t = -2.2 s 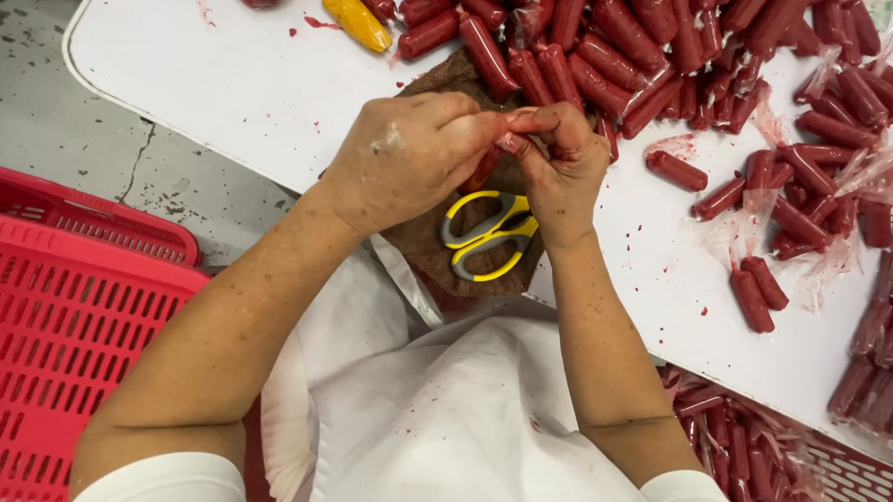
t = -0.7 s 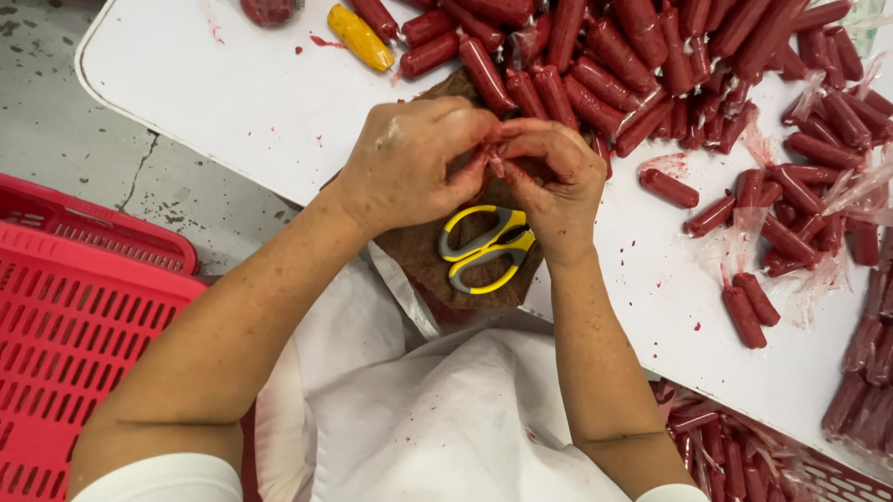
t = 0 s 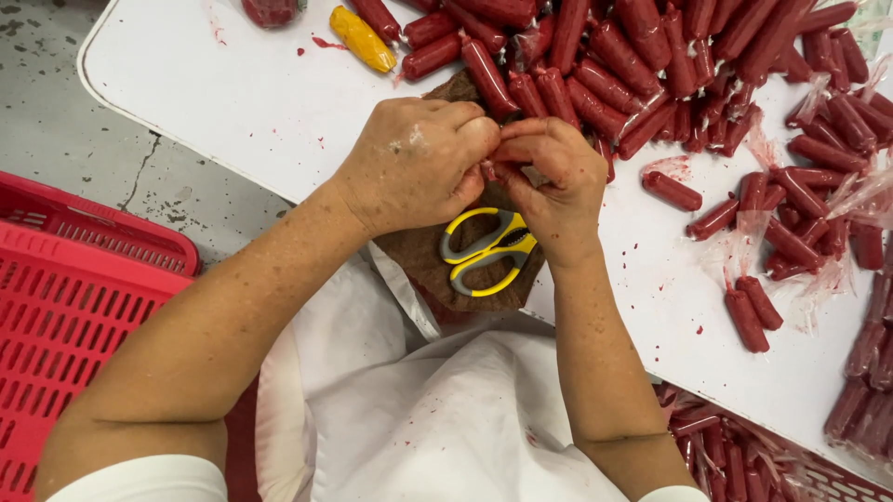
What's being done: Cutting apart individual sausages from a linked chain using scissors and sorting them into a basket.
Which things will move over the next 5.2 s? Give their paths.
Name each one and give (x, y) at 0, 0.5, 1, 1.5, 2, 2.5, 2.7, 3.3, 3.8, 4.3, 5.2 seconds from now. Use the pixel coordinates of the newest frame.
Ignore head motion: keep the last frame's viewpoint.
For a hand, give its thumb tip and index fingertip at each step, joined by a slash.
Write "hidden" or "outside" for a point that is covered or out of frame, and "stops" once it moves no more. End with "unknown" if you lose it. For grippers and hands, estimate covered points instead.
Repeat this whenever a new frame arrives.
red sausage in plastic casing: (490, 170) (474, 183) (472, 183) (482, 177) (480, 181) (506, 169) (485, 169) (481, 174) (477, 181) (486, 182) (735, 319)
left hand: (473, 162)/(472, 148) (491, 157)/(490, 132) (474, 148)/(479, 134) (477, 158)/(484, 120) (480, 153)/(485, 146) (479, 163)/(516, 144) (502, 183)/(463, 148) (461, 163)/(430, 166) (454, 145)/(464, 84) (488, 176)/(490, 174) (500, 255)/(506, 220)
right hand: (493, 158)/(498, 157) (494, 142)/(505, 140) (488, 151)/(496, 141) (486, 142)/(500, 148) (489, 171)/(496, 158) (485, 162)/(492, 150) (480, 163)/(482, 150) (474, 168)/(475, 147) (458, 157)/(454, 141) (459, 187)/(463, 174) (728, 335)/(756, 305)

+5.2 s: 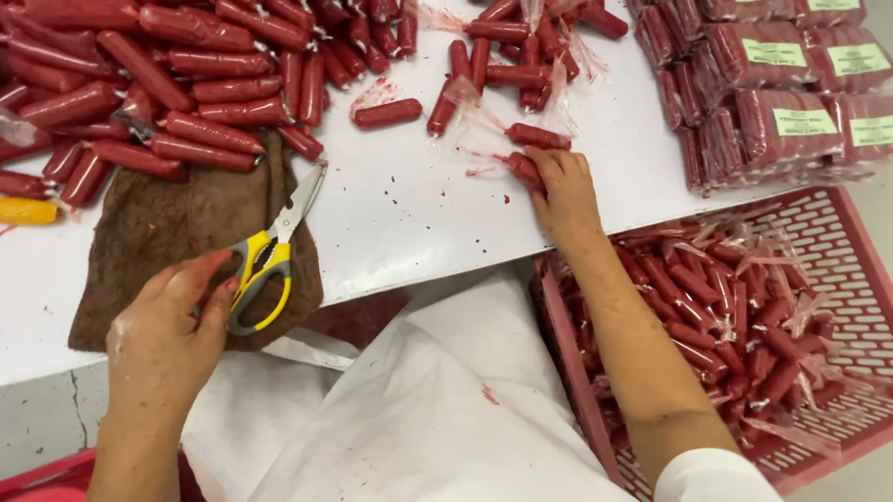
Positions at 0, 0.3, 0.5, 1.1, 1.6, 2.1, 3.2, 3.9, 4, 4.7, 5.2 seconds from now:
yellow and grey scissors: (272, 248) (276, 247) (275, 244) (325, 410) (322, 398) (319, 389) (329, 380) (330, 348) (327, 350) (337, 353) (339, 349)
red sausage in plastic casing: (527, 170) (515, 151) (523, 152) (419, 337) (387, 313) (392, 315) (362, 316) hidden hidden hidden hidden
pair of red sausages: (536, 148) (520, 147) (528, 149) (422, 334) (396, 306) (398, 306) (368, 311) hidden hidden hidden hidden
bunch of red sausages: (388, 113) (388, 113) (388, 113) (388, 113) (388, 113) (388, 113) (388, 113) (388, 113) (388, 113) (417, 179) (479, 95)
left hand: (226, 288)/(219, 256) (236, 283)/(221, 252) (267, 295)/(237, 241) (297, 472)/(308, 410) (323, 410)/(335, 389) (321, 411)/(320, 374) (332, 395)/(332, 369) (328, 352)/(339, 341) (332, 354)/(339, 347) (335, 348)/(345, 336) (333, 349)/(348, 340)
right hand: (537, 186)/(529, 148) (516, 164)/(512, 125) (536, 174)/(532, 128) (420, 365)/(415, 333) (378, 307)/(382, 306) (380, 318)/(387, 310) (355, 315)/(365, 310) (104, 7)/outside (97, 28)/outside (458, 175)/(410, 169) (470, 86)/(471, 77)

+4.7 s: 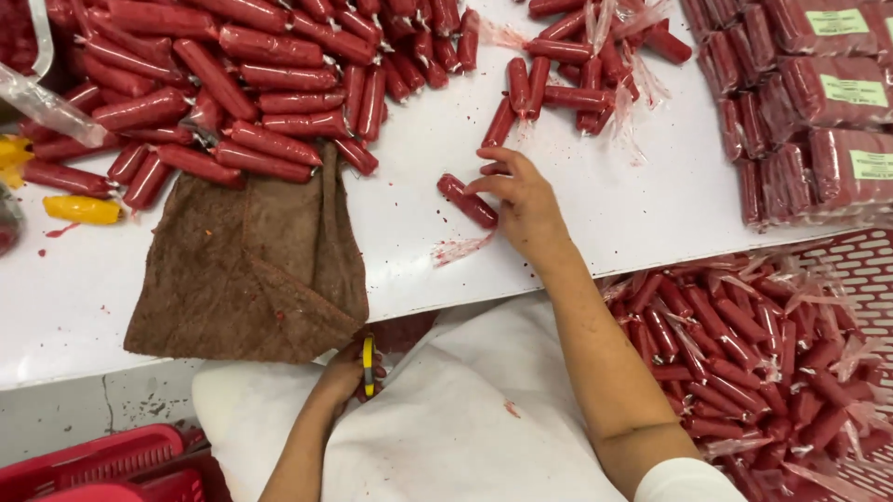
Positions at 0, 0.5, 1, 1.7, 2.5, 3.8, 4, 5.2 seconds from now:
yellow and grey scissors: (368, 363) (371, 359) (370, 362) (365, 363) (337, 414) (343, 402) (345, 402) (340, 407)
bunch of red sausages: (469, 201) (540, 121) (538, 77) (525, 106) (435, 325) (413, 334) stops
left hand: (370, 359)/(379, 347) (368, 361)/(381, 352) (367, 361)/(382, 355) (365, 365)/(377, 330) (335, 440)/(352, 394) (352, 418)/(352, 376) (350, 422)/(352, 375) (339, 434)/(349, 386)
right hand: (512, 201)/(467, 193) (535, 114)/(535, 105) (537, 99)/(520, 69) (513, 132)/(526, 94) (415, 323)/(421, 316) (389, 346)/(401, 326) (389, 344)/(401, 325) (410, 361)/(414, 339)

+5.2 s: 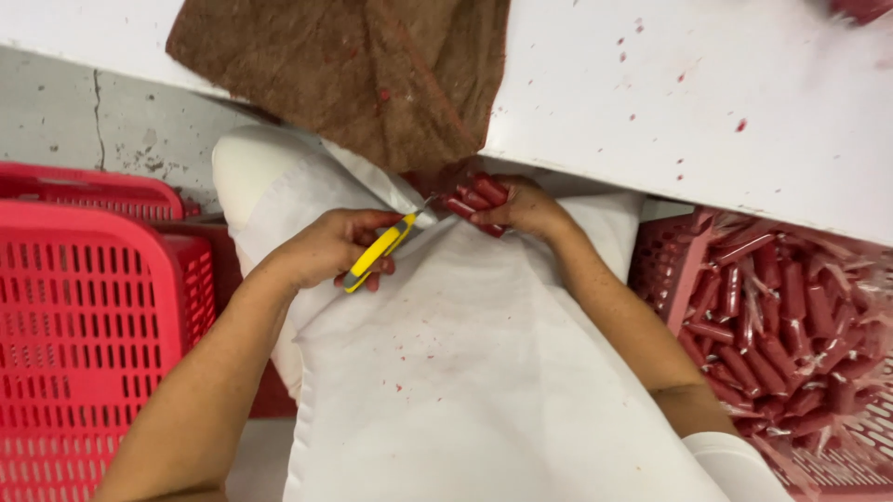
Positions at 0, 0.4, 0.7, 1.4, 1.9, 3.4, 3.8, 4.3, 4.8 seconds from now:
yellow and grey scissors: (391, 241) (421, 208) (412, 206) (408, 201) (422, 226) (415, 227) (414, 215) stops
bunch of red sausages: (477, 202) (633, 75) hidden hidden hidden hidden hidden hidden hidden
bunch of red sausages: hidden outside outside outside outside outside (736, 29) (761, 44) (741, 68)
left hand: (386, 268)/(403, 224) (437, 216)/(430, 194) (418, 199)/(428, 201) (412, 207)/(421, 210) (423, 248)/(435, 210) (419, 248)/(430, 211) (421, 225)/(429, 199) (414, 226)/(427, 196) (411, 222)/(430, 199)
right hand: (469, 223)/(478, 202) (589, 112)/(629, 48) unknown

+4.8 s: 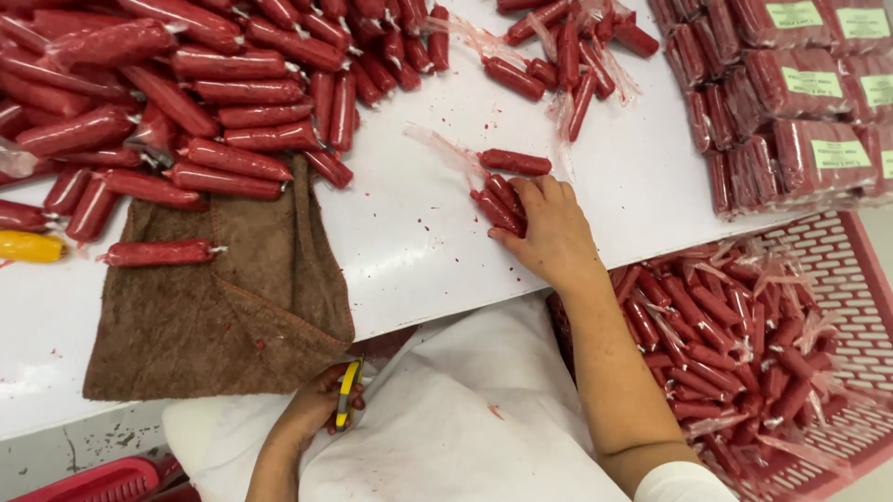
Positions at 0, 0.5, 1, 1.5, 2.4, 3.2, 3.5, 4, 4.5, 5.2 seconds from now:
yellow and grey scissors: (349, 389) (345, 390) (345, 388) (296, 431) (326, 439) (322, 438) (338, 416) (350, 388) (335, 382) (341, 375)
bunch of red sausages: (504, 199) (515, 147) (488, 131) (447, 332) (424, 330) (421, 331) (417, 335) (486, 189) (341, 70) (341, 70)
bunch of red sausages: hidden hidden hidden hidden hidden hidden hidden hidden (588, 99) (706, 95)
left hand: (346, 399)/(359, 367) (352, 390)/(358, 370) (353, 392)/(357, 369) (297, 452)/(310, 410) (327, 464)/(340, 411) (324, 464)/(335, 410) (344, 438)/(347, 390) (343, 394)/(363, 376) (337, 380)/(351, 384) (347, 367)/(351, 356)
right hand: (495, 233)/(511, 181) (531, 168)/(519, 146) (505, 153)/(493, 114) (447, 353)/(443, 334) (413, 352)/(412, 331) (417, 360)/(413, 336) (411, 360)/(408, 331) (459, 250)/(469, 187) (442, 109)/(441, 59) (672, 94)/(673, 83)

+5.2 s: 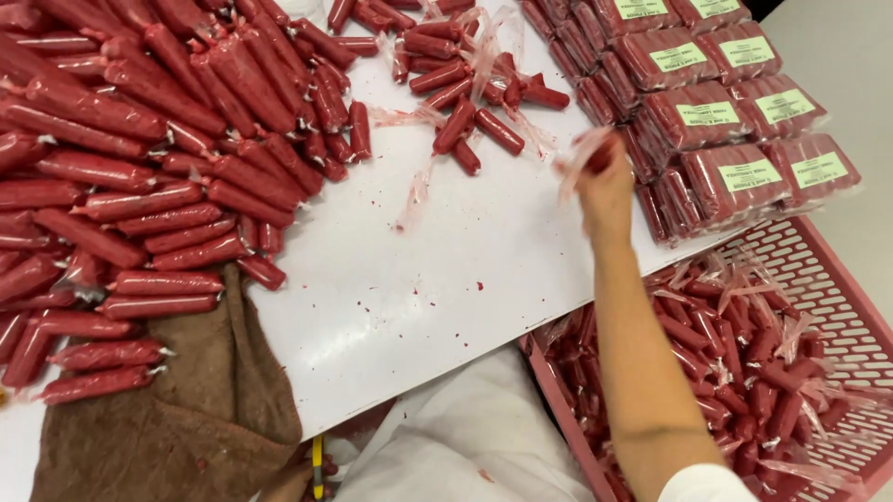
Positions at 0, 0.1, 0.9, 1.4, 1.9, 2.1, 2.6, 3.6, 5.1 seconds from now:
yellow and grey scissors: (318, 464) (320, 460) (316, 462) (311, 464) outside outside outside outside (317, 471)
bunch of red sausages: (597, 153) (587, 90) (521, 65) (466, 144) (371, 465) (372, 419) (345, 448) (364, 430) hidden
left hand: (322, 456)/(328, 442) (330, 450)/(335, 449) (313, 450)/(329, 455) (307, 439)/(323, 451) outside/(275, 485) outside outside outside (331, 469)/(332, 465)
right hand: (571, 153)/(571, 143) (574, 81)/(568, 81) (494, 83)/(509, 73) (452, 156)/(459, 133) (387, 489)/(377, 455) (365, 447)/(387, 410) (338, 475)/(345, 438) (365, 464)/(373, 427) (524, 86)/(508, 64)

